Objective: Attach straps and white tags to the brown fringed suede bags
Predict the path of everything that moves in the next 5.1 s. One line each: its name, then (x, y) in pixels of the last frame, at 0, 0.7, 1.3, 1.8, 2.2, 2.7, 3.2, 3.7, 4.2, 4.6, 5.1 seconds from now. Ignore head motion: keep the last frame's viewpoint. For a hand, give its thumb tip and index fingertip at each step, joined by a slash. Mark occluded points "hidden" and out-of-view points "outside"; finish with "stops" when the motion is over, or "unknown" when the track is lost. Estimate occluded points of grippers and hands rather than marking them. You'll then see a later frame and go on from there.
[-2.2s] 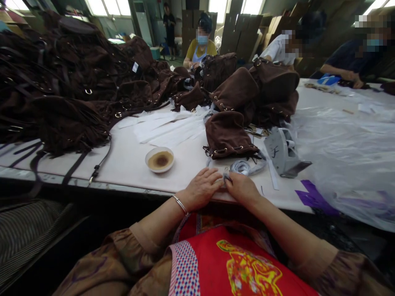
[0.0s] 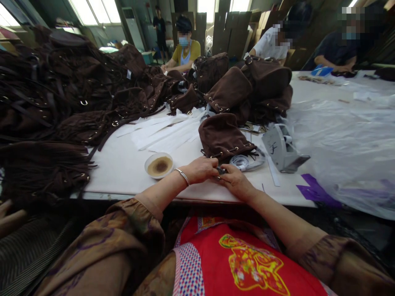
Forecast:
short paper-wrapped strap: (221, 171) (222, 174) (227, 174) (226, 173) (226, 173) (226, 172) (226, 172) (228, 161) (232, 152) (231, 153) (230, 154)
tan cardboard strip: hidden hidden hidden hidden hidden (269, 163) (284, 174) (264, 170) (242, 164) (240, 165) (239, 168)
left hand: (216, 177)/(215, 177) (220, 178)/(216, 178) (222, 178)/(219, 179) (221, 177)/(220, 179) (221, 177)/(219, 179) (221, 177)/(219, 179) (221, 177)/(219, 178) (224, 166)/(223, 169) (233, 157)/(226, 162) (230, 157)/(226, 163) (229, 158)/(226, 164)
right hand: (220, 180)/(216, 178) (231, 177)/(225, 174) (234, 179)/(229, 178) (272, 170)/(273, 173) (283, 172)/(278, 173) (275, 164)/(279, 169) (285, 175)/(284, 182) (274, 179)/(268, 184) (246, 167)/(245, 177) (249, 171)/(246, 180) (246, 172)/(240, 173)

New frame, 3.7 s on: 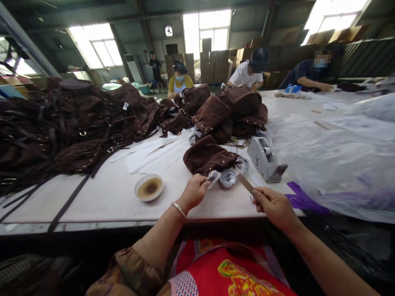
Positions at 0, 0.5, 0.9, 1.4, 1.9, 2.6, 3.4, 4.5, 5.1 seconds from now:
brown fringed suede bag: (207, 157) (210, 160) (209, 160) (209, 161) (210, 165) stops
short paper-wrapped strap: (213, 178) (211, 169) (210, 170) (211, 172) (218, 178) (225, 184) (226, 188) (223, 196) (222, 194)
tan cardboard strip: (246, 183) (223, 180) (221, 181) (220, 183) (212, 171) (217, 176) (219, 181) (224, 192) hidden
left hand: (209, 182)/(210, 186) (211, 174)/(208, 179) (209, 174)/(208, 180) (208, 175)/(209, 180) (217, 182)/(214, 190) (225, 190)/(223, 195) (224, 192)/(220, 197) (229, 202)/(223, 205) (228, 200)/(222, 203)
right hand: (255, 192)/(252, 197) (226, 182)/(227, 192) (228, 186)/(228, 195) (227, 187)/(223, 188) (221, 186)/(216, 185) (224, 188)/(226, 187) (226, 198)/(228, 195) (224, 195)/(220, 188) (222, 192)/(226, 197)

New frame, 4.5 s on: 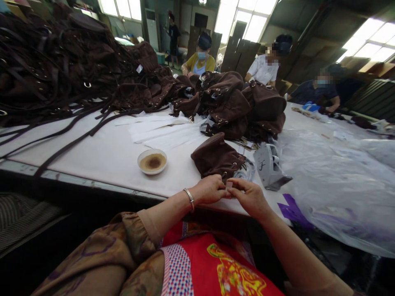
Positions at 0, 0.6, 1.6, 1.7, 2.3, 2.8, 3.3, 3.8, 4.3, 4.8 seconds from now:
short paper-wrapped strap: (227, 189) (227, 186) (229, 187) (228, 188) (232, 187) (239, 187) (242, 186) (239, 184) stops
left hand: (232, 196)/(224, 197) (231, 194)/(223, 195) (232, 193)/(224, 195) (230, 190)/(224, 196) (233, 188)/(228, 193) (239, 189)/(233, 194) (242, 188)/(236, 193) (238, 188)/(236, 191) (237, 188)/(233, 192) (232, 189)/(231, 191)
right hand: (229, 189)/(226, 181) (229, 185)/(231, 190) (231, 190)/(235, 197) (231, 194)/(230, 193) (242, 192)/(238, 183) (287, 168)/(287, 172) (291, 182)/(287, 185) (269, 190)/(264, 191) (242, 186)/(241, 195) (238, 186)/(241, 196)

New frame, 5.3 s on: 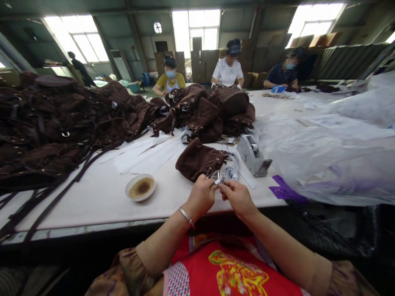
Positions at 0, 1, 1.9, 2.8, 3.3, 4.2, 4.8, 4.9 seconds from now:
brown fringed suede bag: (199, 161) (203, 168) (217, 135) (212, 157) (211, 160) (210, 156) (211, 160) (209, 160)
short paper-wrapped strap: (217, 179) (217, 192) hidden hidden hidden hidden hidden hidden
left hand: (215, 186)/(217, 191) (197, 169)/(192, 161) (181, 157)/(180, 159) (210, 177)/(212, 154) (189, 172)/(194, 173) (202, 173)/(204, 164) (200, 180)/(199, 171) (209, 181)/(209, 169)
right hand: (219, 184)/(221, 191) (219, 189)/(217, 189) (220, 146)/(215, 140) (226, 162)/(221, 156) (227, 169)/(224, 167) (214, 170)/(206, 160) (248, 168)/(246, 168) (233, 173)/(230, 172)

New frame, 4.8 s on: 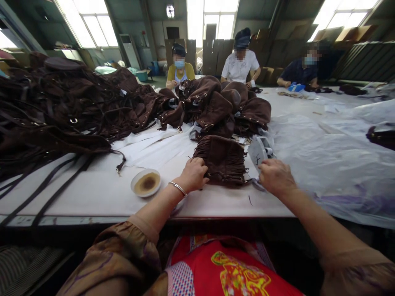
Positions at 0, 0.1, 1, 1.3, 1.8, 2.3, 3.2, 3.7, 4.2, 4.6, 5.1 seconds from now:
left hand: (209, 181)/(208, 172) (218, 184)/(220, 170) (210, 176)/(211, 169) (207, 164)/(206, 163) (211, 155)/(208, 159) (208, 153)/(207, 159) (212, 159)/(210, 164) (208, 153)/(208, 159) (199, 152)/(201, 156) (195, 152)/(198, 156) (194, 151)/(197, 154)
right hand: (262, 174)/(259, 173) (246, 178)/(242, 176) (239, 171)/(238, 171) (224, 183)/(218, 178) (204, 167)/(205, 168) (209, 168)/(207, 167) (216, 175)/(214, 179) (216, 177)/(212, 176) unknown

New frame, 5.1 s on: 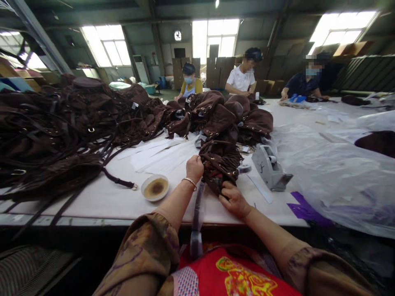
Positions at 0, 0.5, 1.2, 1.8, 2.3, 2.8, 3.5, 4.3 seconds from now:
left hand: (201, 157)/(204, 160) (212, 172)/(209, 162) (197, 182)/(201, 170) (219, 183)/(228, 190) (225, 187)/(229, 189) (226, 187)/(231, 188) (231, 190)/(233, 190) unknown
right hand: (222, 195)/(225, 201) (234, 185)/(235, 170) (245, 191)/(243, 182) (228, 194)/(220, 193) (228, 195)/(230, 205) (226, 196)/(229, 206) unknown

